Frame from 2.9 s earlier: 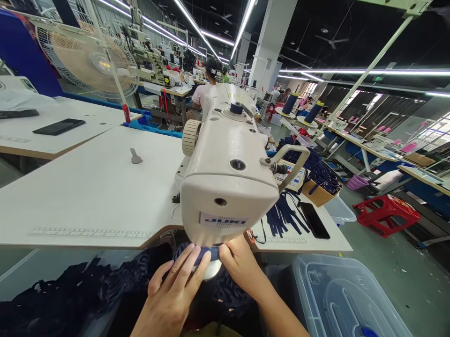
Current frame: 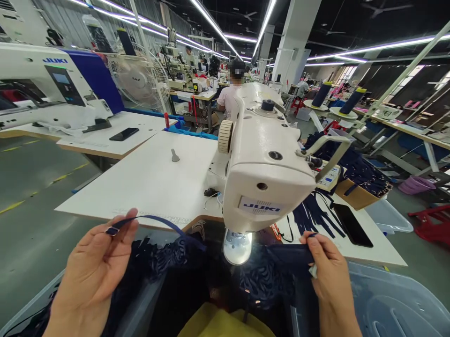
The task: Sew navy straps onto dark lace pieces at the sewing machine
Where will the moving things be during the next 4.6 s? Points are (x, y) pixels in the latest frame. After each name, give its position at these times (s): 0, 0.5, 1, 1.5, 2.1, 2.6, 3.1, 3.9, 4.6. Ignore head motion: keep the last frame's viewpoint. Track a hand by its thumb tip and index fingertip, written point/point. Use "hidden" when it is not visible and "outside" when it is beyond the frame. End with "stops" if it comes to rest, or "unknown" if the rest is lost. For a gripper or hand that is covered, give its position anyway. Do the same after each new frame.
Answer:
dark navy lace garment piece: (259, 279) (262, 280) (283, 265) (286, 268) (284, 267) (251, 283) (235, 280) (275, 266) (275, 261)
navy strap: (155, 220) (266, 255) (235, 261) (238, 260) (242, 263) (251, 261) (245, 270) (243, 277) (264, 282)
left hand: (109, 227)/(109, 230) (186, 240)/(187, 235) (236, 263)/(233, 260) (224, 275)/(238, 264) (231, 275)/(238, 260) (239, 281)/(243, 266) (223, 274)/(225, 262) (244, 284)/(242, 288) (244, 291)/(245, 286)
right hand: (308, 239)/(306, 238) (268, 253)/(264, 251) (243, 264)/(238, 259) (243, 261)/(239, 262) (248, 266)/(239, 255) (261, 261)/(253, 246) (249, 273)/(247, 278) (246, 278)/(243, 274) (250, 283)/(248, 279)

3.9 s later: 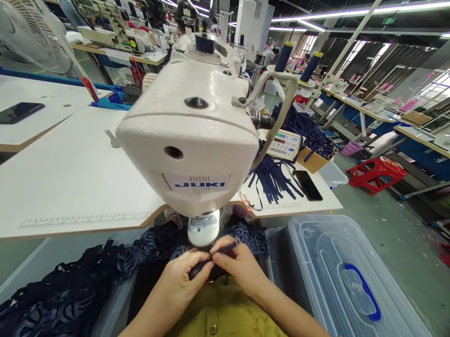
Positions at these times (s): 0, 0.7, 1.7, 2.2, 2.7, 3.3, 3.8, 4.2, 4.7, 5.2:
dark navy lace garment piece: (243, 239) (242, 235) (207, 254) (225, 250) (226, 247) (227, 246) (227, 247) (227, 249) (228, 249) (216, 261)
navy strap: (211, 257) (232, 257) (223, 228) (209, 222) (212, 222) (214, 221) (214, 220) (213, 221) (214, 220) (245, 281)
left hand: (213, 264)/(212, 267) (211, 272)/(213, 266) (200, 241)/(205, 228) (202, 248)/(212, 231) (206, 250)/(213, 237) (207, 243)/(214, 236) (208, 240)/(214, 223) (209, 240)/(211, 221) (211, 242)/(214, 222) (193, 247)/(187, 237)
right hand: (214, 259)/(211, 255) (218, 262)/(215, 259) (211, 228)/(208, 225) (215, 217)/(215, 208) (214, 202)/(209, 203) (213, 199)/(209, 198) (214, 199)/(208, 200) (212, 204)/(205, 204) (215, 203)/(208, 205) (227, 306)/(231, 305)

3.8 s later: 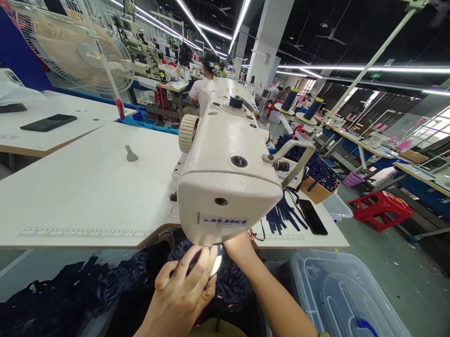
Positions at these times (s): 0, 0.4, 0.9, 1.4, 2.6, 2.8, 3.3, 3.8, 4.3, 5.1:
dark navy lace garment piece: (231, 283) (230, 285) (230, 285) (215, 299) (218, 297) (222, 285) (243, 270) (224, 292) (229, 293) (230, 289)
navy strap: (219, 249) (217, 250) (219, 248) (251, 330) hidden hidden hidden hidden hidden hidden
left hand: (212, 272)/(220, 253) (213, 272)/(217, 250) (214, 275)/(220, 252) (189, 276)/(184, 263) (194, 286)/(200, 289) (183, 266)/(184, 263) (214, 304)/(216, 287) (210, 276)/(214, 258) (204, 276)/(214, 257) (196, 278)/(211, 256)
right hand: (219, 224)/(213, 224) (217, 229)/(209, 229) (220, 228)/(213, 230) outside (227, 282)/(230, 299) (243, 274)/(246, 290) (217, 300)/(213, 292) (223, 250)/(225, 244) (225, 245)/(219, 246) (225, 240)/(221, 250)

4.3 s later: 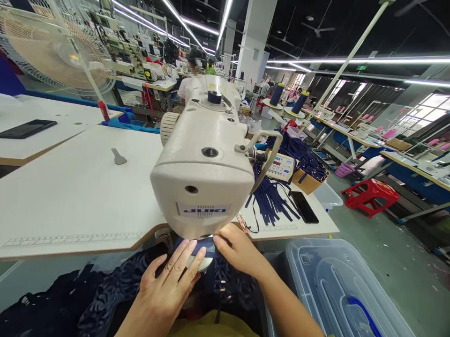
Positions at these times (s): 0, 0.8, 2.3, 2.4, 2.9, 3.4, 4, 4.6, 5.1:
dark navy lace garment piece: (221, 283) (223, 279) (226, 274) (227, 275) (201, 283) (215, 283) (215, 280) (218, 271) (219, 265)
navy strap: hidden hidden hidden hidden hidden hidden hidden (274, 209) (267, 219)
left hand: (197, 270)/(205, 251) (189, 272)/(202, 250) (202, 268)/(204, 246) (200, 271)/(201, 251) (167, 278)/(185, 257) (177, 279)/(200, 258) (178, 279)/(199, 254) unknown
right hand: (216, 239)/(210, 240) (217, 234)/(213, 244) (229, 244)/(229, 247) (236, 245)/(235, 245) (205, 240)/(208, 251) (218, 233)/(218, 233) (215, 231)/(214, 232) (271, 208)/(269, 207) (268, 220)/(265, 225)

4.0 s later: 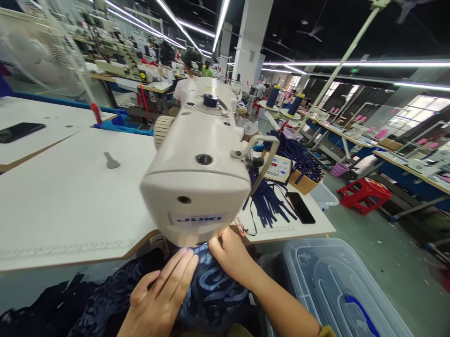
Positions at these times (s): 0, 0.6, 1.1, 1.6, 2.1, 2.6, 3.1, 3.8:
dark navy lace garment piece: (211, 288) (213, 279) (215, 272) (216, 283) (214, 282) (214, 285) (216, 283) (221, 283)
navy strap: hidden (269, 211) (263, 222) (216, 235) (218, 231) (212, 240) (208, 244) (208, 247)
right hand: (211, 237)/(209, 238) (267, 210)/(265, 209) (264, 223)/(261, 228) (215, 232)/(219, 231) (210, 239)/(211, 234) (209, 239)/(210, 234) (210, 233)/(208, 233) (203, 227)/(198, 231)

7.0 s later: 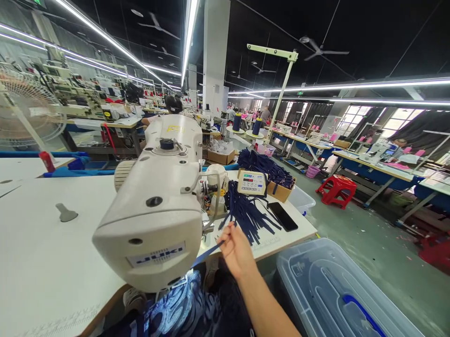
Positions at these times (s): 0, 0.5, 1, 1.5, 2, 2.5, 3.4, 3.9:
dark navy lace garment piece: hidden (218, 322) outside (199, 329) (203, 300) (196, 328) outside outside
navy strap: (207, 253) (235, 272) (187, 328) outside outside outside (202, 314) (206, 317)
right hand: (232, 226)/(230, 228) (246, 248)/(244, 251) outside/(185, 332) unknown

